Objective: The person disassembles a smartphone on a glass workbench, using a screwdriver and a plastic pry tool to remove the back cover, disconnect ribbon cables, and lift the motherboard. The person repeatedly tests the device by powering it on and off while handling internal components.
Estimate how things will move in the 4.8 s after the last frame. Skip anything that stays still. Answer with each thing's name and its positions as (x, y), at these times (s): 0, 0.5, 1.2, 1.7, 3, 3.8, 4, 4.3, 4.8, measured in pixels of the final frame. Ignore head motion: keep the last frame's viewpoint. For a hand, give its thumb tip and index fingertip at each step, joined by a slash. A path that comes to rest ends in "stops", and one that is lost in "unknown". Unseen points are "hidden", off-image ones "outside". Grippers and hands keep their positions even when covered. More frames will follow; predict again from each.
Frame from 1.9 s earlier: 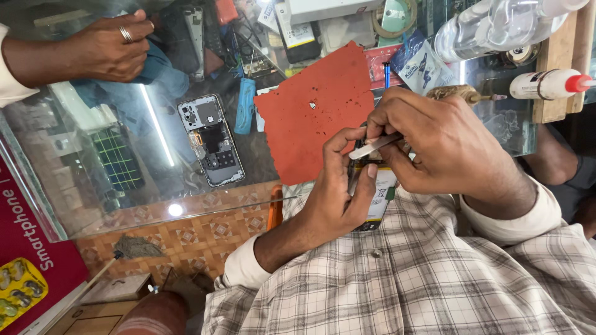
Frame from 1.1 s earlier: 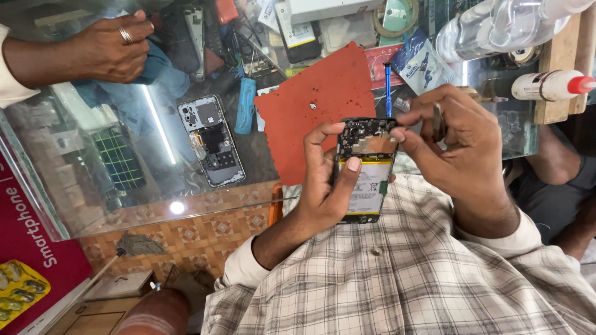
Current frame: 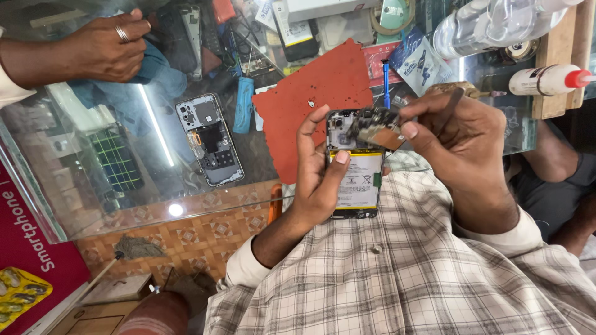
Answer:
opened smartphone body with battery: (356, 165) (351, 162) (348, 170) (342, 157) (341, 166) (343, 168) (344, 170) (351, 176) (352, 176)
phone motherboard: (378, 129) (392, 117) (386, 140) (384, 112) hidden hidden hidden hidden hidden
flat metal tweezers: (447, 112) (449, 109) (434, 124) (422, 101) (400, 142) (401, 136) (401, 135) (400, 124) (402, 130)
left hand: (345, 155)/(325, 109) (340, 152)/(319, 110) (328, 138)/(345, 145) (308, 140)/(334, 117) (346, 163)/(355, 139) (347, 162)/(358, 144) (348, 166)/(361, 146) (353, 169)/(367, 156) (353, 171)/(368, 159)
right hand: (406, 126)/(411, 116) (418, 122)/(425, 119) (411, 139)/(418, 123) (403, 124)/(411, 95) (383, 148)/(395, 135) (384, 144)/(397, 133) (389, 145)/(393, 130) (388, 136)/(397, 120) (389, 138)/(401, 125)

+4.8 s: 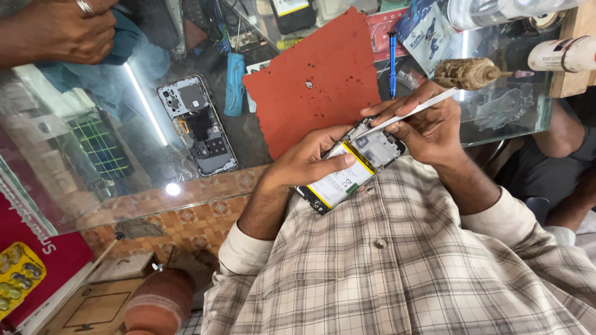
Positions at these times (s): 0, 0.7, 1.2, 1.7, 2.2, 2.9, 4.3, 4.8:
opened smartphone body with battery: (350, 166) (346, 158) (347, 158) (353, 164) (356, 167) (356, 168) (355, 163) (326, 126)
flat metal tweezers: (405, 114) (411, 121) (410, 125) (411, 113) (410, 101) (412, 103) (442, 95) (365, 112)
left hand: (351, 161)/(368, 146) (350, 153)/(364, 134) (351, 154)/(366, 138) (355, 158)/(367, 140) (359, 165)/(375, 145) (359, 165)/(375, 146) (355, 155)/(366, 132) (281, 101)/(340, 91)
right hand: (390, 123)/(404, 109) (394, 126)/(409, 111) (393, 128)/(411, 119) (395, 121)/(410, 106) (398, 119)/(405, 101) (399, 118)/(408, 99) (432, 103)/(447, 89) (367, 123)/(356, 122)

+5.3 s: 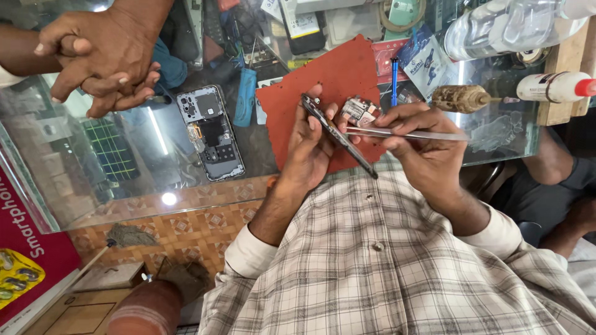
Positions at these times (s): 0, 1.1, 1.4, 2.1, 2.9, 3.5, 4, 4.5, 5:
opened smartphone body with battery: (339, 136) (338, 134) (338, 132) (339, 132) (334, 131) (331, 130) (337, 127) (335, 122) (331, 122)
flat metal tweezers: (408, 134) (400, 148) (390, 160) (380, 156) (355, 162) (351, 150) (343, 150) (339, 148) (333, 152)
left hand: (310, 123)/(320, 89) (314, 125)/(317, 107) (310, 120)/(315, 109) (307, 118)/(314, 107) (309, 134)/(327, 91) (313, 137)/(334, 86) (298, 127)/(338, 87) (300, 124)/(341, 85) (301, 123)/(340, 88)
right hand: (389, 140)/(400, 126) (372, 145)/(393, 136) (358, 149)/(384, 148) (355, 144)/(378, 144) (345, 163)/(344, 141) (344, 150)/(348, 137) (341, 155)/(328, 135) (335, 149)/(334, 137) (331, 156)/(336, 136)

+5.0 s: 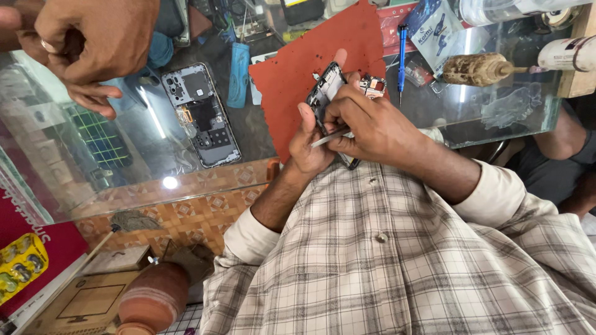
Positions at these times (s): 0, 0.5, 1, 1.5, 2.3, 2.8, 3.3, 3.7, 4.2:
opened smartphone body with battery: (326, 107) (318, 105) (321, 132) (303, 158) (302, 190) stops
flat metal tweezers: (331, 138) (332, 140) (370, 104) (414, 63) (355, 87) (356, 55) hidden hidden hidden
red work mat: (313, 67) (313, 67) (313, 67) (313, 67) (313, 67) (313, 67) (313, 67) (330, 71) (329, 64)
left hand: (294, 107)/(338, 65) (287, 101)/(332, 64) (299, 81)/(337, 74) (293, 97)/(264, 75) (331, 119)/(325, 110) (315, 108)/(307, 102) (306, 115)/(298, 110) (311, 111)/(301, 107) (404, 59)/(409, 45)
right hand: (329, 142)/(334, 120) (325, 136)/(336, 116) (398, 85)/(398, 89) (388, 76)/(396, 79) (343, 100)/(350, 104) (357, 98)/(356, 66) (349, 110)/(358, 77) (337, 110)/(349, 80) (374, 144)/(380, 139)

